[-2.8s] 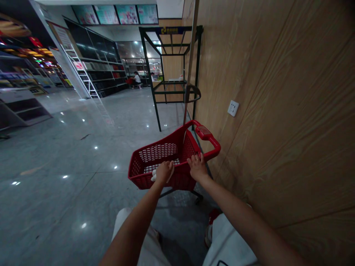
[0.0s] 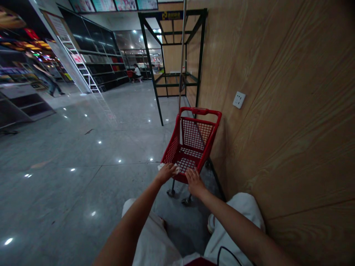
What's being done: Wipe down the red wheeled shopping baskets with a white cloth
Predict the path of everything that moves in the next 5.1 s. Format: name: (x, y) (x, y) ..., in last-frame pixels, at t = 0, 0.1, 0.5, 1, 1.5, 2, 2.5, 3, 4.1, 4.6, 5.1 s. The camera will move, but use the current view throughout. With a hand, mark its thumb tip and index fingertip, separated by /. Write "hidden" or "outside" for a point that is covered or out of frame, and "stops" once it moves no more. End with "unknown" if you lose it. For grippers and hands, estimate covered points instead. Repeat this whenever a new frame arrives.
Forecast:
red wheeled shopping basket: (190, 148) (190, 148) (192, 147) (193, 146) (191, 146) (191, 144) (184, 143) (182, 147) (180, 148) (179, 152) (179, 160)
white cloth: (165, 168) (164, 166) (174, 171) (171, 169) (172, 169) (174, 165) (177, 170) (187, 170) (182, 176) (183, 184) (194, 189)
left hand: (176, 174)/(179, 169) (174, 172)/(177, 168) (185, 175)/(188, 170) (184, 175)/(186, 169) (185, 176)/(186, 169) (185, 169)/(184, 166) (187, 172)/(187, 169) (183, 177)/(186, 164) (176, 184)/(178, 170) (173, 189)/(176, 177) (172, 192)/(175, 184)
right hand: (187, 185)/(184, 174) (189, 185)/(185, 174) (193, 184)/(191, 171) (191, 185)/(190, 171) (191, 185)/(190, 171) (197, 169)/(194, 161) (183, 147)/(181, 143) (199, 175)/(195, 166) (181, 182)/(177, 171) (183, 185)/(181, 177) (192, 187)/(191, 183)

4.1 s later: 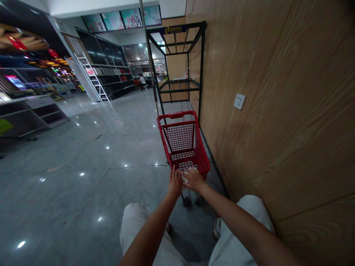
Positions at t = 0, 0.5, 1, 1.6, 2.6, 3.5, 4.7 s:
red wheeled shopping basket: (184, 149) (183, 153) (182, 160) (184, 166) (182, 170) stops
white cloth: (186, 176) (187, 184) (198, 189) (203, 194) (195, 202) (188, 202) (189, 199)
left hand: (180, 184)/(182, 171) (178, 189)/(180, 177) (176, 192)/(180, 184) (178, 199)/(180, 190) (176, 205)/(178, 197) (182, 210)/(182, 196) (185, 212)/(183, 199)
right hand: (185, 182)/(181, 171) (187, 185)/(185, 177) (196, 187)/(195, 183) (202, 192)/(194, 187) (197, 200)/(188, 195) (187, 208)/(185, 196) (188, 210)/(184, 198)

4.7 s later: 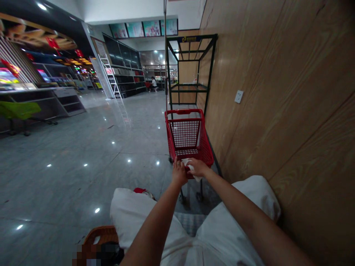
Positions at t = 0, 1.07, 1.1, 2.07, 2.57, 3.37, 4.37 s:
red wheeled shopping basket: (187, 143) (188, 143) (188, 143) (188, 143) (189, 143) (196, 145) (198, 145)
white cloth: (190, 166) (197, 169) (194, 170) (195, 171) (195, 169) (197, 166) (189, 172)
right hand: (188, 173)/(186, 165) (196, 167)/(194, 162) (193, 168)/(191, 162) (193, 166)/(193, 165) (195, 167)/(193, 165) (197, 168)/(191, 165) (190, 172)/(183, 166)

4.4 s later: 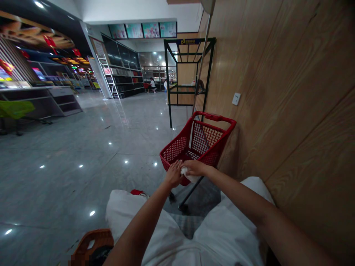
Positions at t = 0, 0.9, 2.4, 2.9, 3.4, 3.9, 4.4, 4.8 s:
white cloth: (187, 174) (186, 167) (218, 151) (193, 159) (195, 155) (220, 151) (203, 160) (197, 154)
left hand: (183, 174)/(183, 162) (187, 171)/(184, 164) (183, 172)/(180, 154) (184, 175)/(181, 156) stops
right hand: (188, 174)/(181, 167) (188, 171)/(187, 166) (215, 151)/(214, 148) (191, 158)/(190, 156) (194, 158)/(191, 156) (217, 150)/(217, 147) (200, 157)/(199, 155) (194, 160)/(191, 156)

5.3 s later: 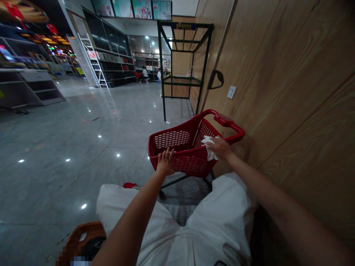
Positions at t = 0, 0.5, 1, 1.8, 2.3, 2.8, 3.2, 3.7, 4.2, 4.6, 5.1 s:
red wheeled shopping basket: (190, 146) (191, 147) (191, 146) (191, 145) (187, 147) (182, 145) (179, 145) (176, 144) (174, 145) (173, 141) (172, 138)
white cloth: (210, 147) (189, 156) (181, 150) (179, 149) (212, 149) (207, 141) (218, 140) (202, 137) (203, 126) (194, 127) (203, 126)
left hand: (173, 169)/(173, 150) (169, 169)/(171, 150) (172, 169)/(171, 150) (167, 169)/(167, 150) (161, 164)/(162, 147) (194, 147)/(194, 135) (192, 155)/(194, 147) (208, 146)/(203, 138) (202, 151)/(197, 156) (191, 148)/(187, 153) (183, 134)/(175, 141)
right hand: (208, 147)/(204, 144) (188, 153)/(185, 150) (177, 154)/(176, 152) (175, 153)/(173, 152) (216, 145)/(209, 143) (207, 142)/(201, 138) (219, 141)/(211, 138) (207, 139)/(200, 137) (206, 131)/(201, 128) (201, 132)/(194, 132) (204, 130)/(196, 126)

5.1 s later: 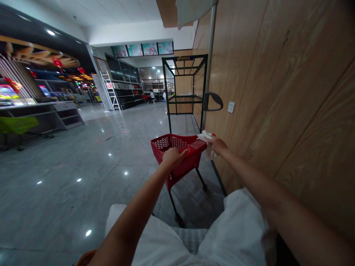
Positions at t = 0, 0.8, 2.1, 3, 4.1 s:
white cloth: (207, 140) (200, 147) (185, 150) (180, 161) (178, 168)
left hand: (188, 150)/(181, 157) (191, 150)/(190, 146) (182, 152)/(177, 154) (160, 157)/(160, 162) (165, 158)/(164, 163)
right hand: (209, 144)/(201, 140) (203, 145)/(195, 143) (189, 148)/(183, 142) (181, 160)/(178, 159) (173, 164)/(170, 160)

